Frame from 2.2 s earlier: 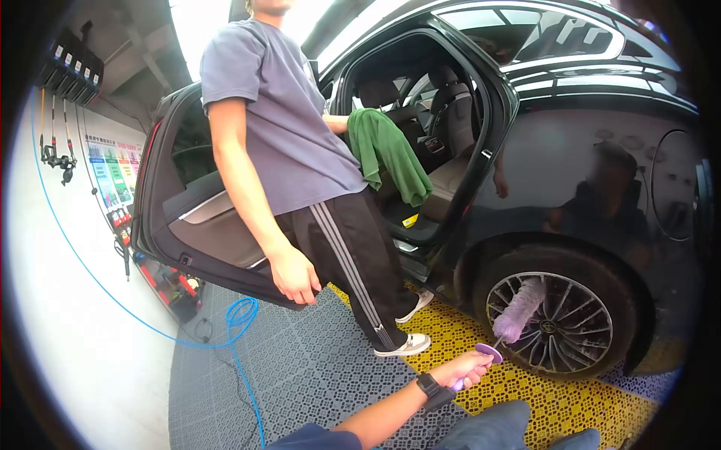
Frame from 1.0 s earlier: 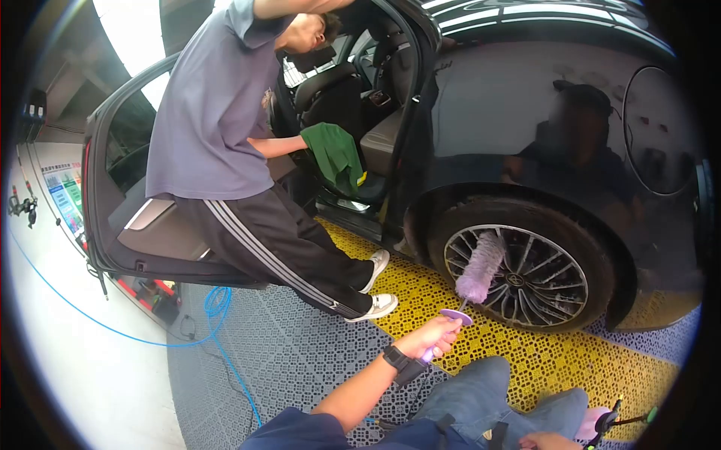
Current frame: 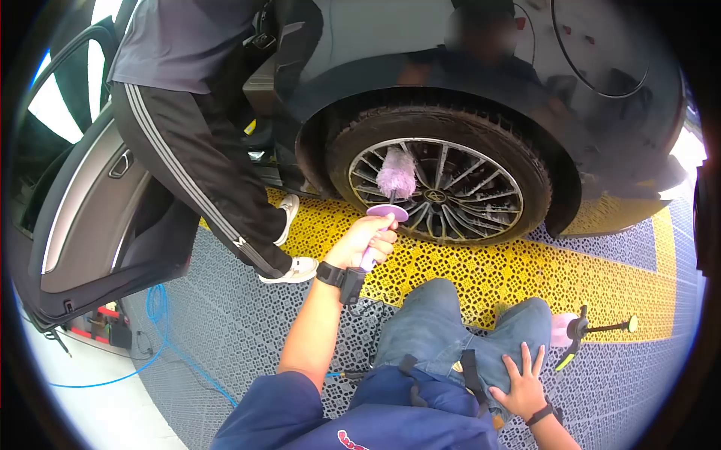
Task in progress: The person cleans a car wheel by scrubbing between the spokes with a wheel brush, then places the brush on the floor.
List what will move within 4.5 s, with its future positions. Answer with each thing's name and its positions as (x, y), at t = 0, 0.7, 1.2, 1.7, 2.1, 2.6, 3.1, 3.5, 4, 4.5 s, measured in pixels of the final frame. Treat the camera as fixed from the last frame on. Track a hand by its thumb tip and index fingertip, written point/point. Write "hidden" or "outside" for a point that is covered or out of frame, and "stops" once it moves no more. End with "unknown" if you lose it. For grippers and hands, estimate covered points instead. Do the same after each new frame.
purple fluffy wheel brush: (394, 188) (405, 203) (412, 217) (407, 209) (409, 259) (421, 241) (438, 230) (437, 222) (423, 196) (426, 190)
left hand: (391, 217)/(392, 227) (403, 228)/(402, 240) (410, 240)/(410, 255) (394, 218)/(392, 227) (400, 297)/(402, 308) (415, 276)/(416, 285) (447, 259)/(445, 270) (404, 261)/(417, 268) (351, 319)/(321, 304) (352, 317)/(323, 299)
right hand: (490, 395)/(507, 362) (495, 385)/(511, 359) (497, 387)/(516, 362) (501, 389)/(521, 365) (500, 390)/(520, 366) (499, 392)/(517, 366) (480, 390)/(499, 349) (442, 274)/(436, 278) (429, 233)/(425, 237) (431, 229)/(427, 232)

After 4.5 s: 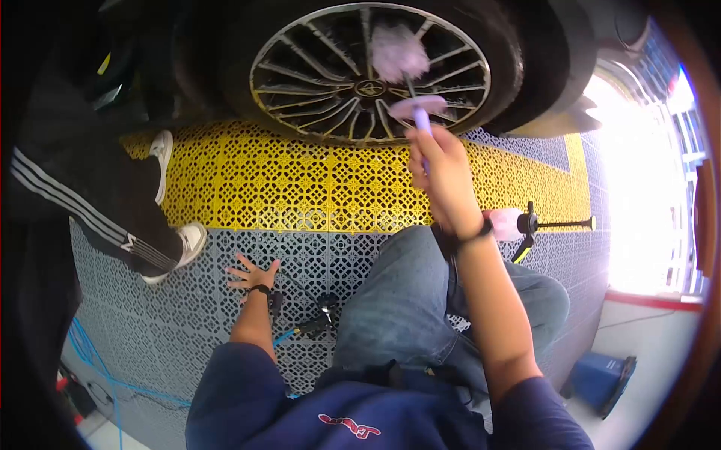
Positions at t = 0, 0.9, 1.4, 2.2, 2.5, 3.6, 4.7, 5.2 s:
purple fluffy wheel brush: (406, 77) (387, 55) (447, 140) (456, 95) (439, 85) (335, 111) (323, 121) (337, 88)
right hand: (418, 132)/(407, 137) (397, 91)/(391, 96) (481, 231)/(472, 251) (478, 163)/(475, 179) (448, 140)/(444, 156) (354, 186)/(355, 200) (323, 180)/(327, 200) (356, 135)/(361, 159)

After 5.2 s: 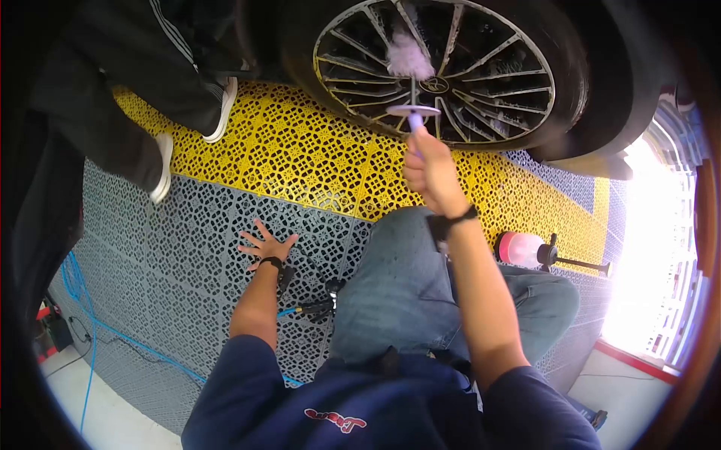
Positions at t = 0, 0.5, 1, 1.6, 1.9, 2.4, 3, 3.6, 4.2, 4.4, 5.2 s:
purple fluffy wheel brush: (412, 74) (409, 120) (418, 126) (412, 131) (384, 165) (367, 100) (366, 103) (386, 94) (383, 227) (382, 183) (308, 85)
left hand: (298, 237)/(256, 220) (298, 237)/(257, 220) (269, 226)/(236, 221) (235, 232)/(202, 236) (236, 231)/(203, 237) unknown
right hand: (421, 127)/(420, 151) (421, 187)/(423, 212) (411, 190)/(410, 194) (401, 201)/(398, 214) (379, 251)/(379, 259) (366, 155)/(367, 184) (367, 153)/(363, 176) (402, 140)/(402, 165) (408, 300)/(409, 320) (398, 265)/(400, 283) (285, 116)/(282, 142)

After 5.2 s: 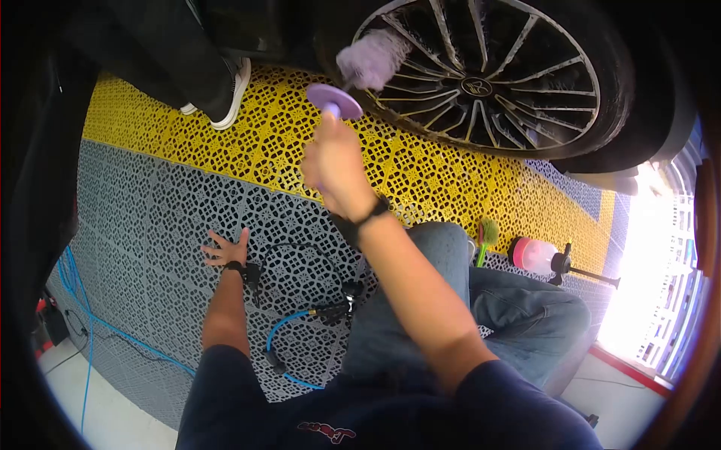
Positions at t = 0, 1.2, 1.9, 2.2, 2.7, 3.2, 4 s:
purple fluffy wheel brush: (357, 74) (429, 87) (435, 113) (414, 93) (417, 165) (380, 127) (399, 86)
right hand: (327, 108)/(321, 139) (440, 128)/(444, 149) (447, 165)/(441, 187) (419, 139)/(412, 156) (422, 242)/(419, 258) (372, 172)/(361, 193) (397, 107)/(396, 127)

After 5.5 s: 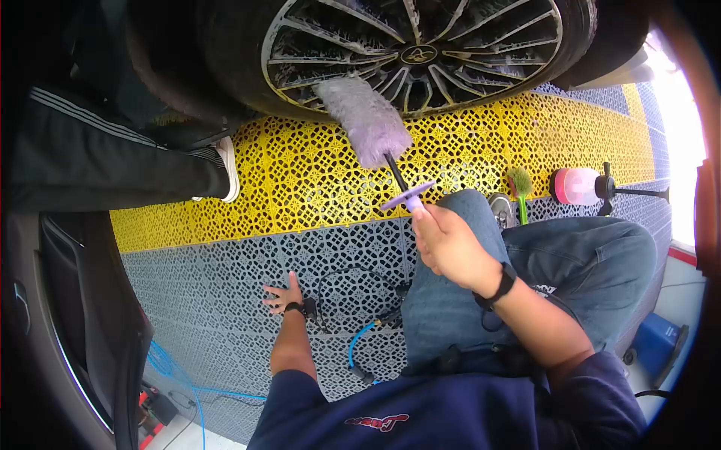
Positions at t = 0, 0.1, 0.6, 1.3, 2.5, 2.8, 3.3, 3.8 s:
purple fluffy wheel brush: (383, 148) (391, 154) (431, 186) (343, 121) (354, 122) (361, 136) (382, 162) (420, 183)
right hand: (416, 210)/(417, 235) (428, 217)/(430, 241) (463, 260)/(470, 269) (350, 140)/(352, 168) (354, 132)/(355, 158) (366, 154)/(368, 175) (399, 207)/(398, 230) (441, 234)/(441, 256)

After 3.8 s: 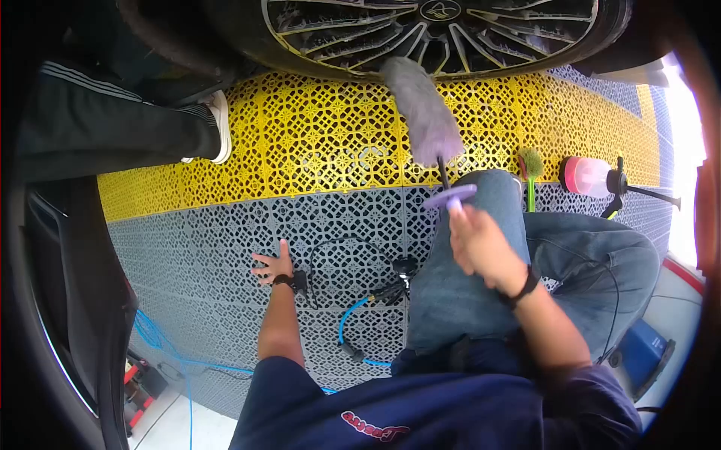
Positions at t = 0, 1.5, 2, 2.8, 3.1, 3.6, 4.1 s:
purple fluffy wheel brush: (435, 146) (362, 122) (357, 145) (387, 139) (388, 141) (405, 135) (405, 88)
right hand: (455, 205)/(452, 231) (351, 168)/(356, 174) (349, 195)/(355, 206) (383, 187)/(387, 211) (382, 193)/(385, 211) (405, 191)/(414, 180) (400, 114)/(402, 114)

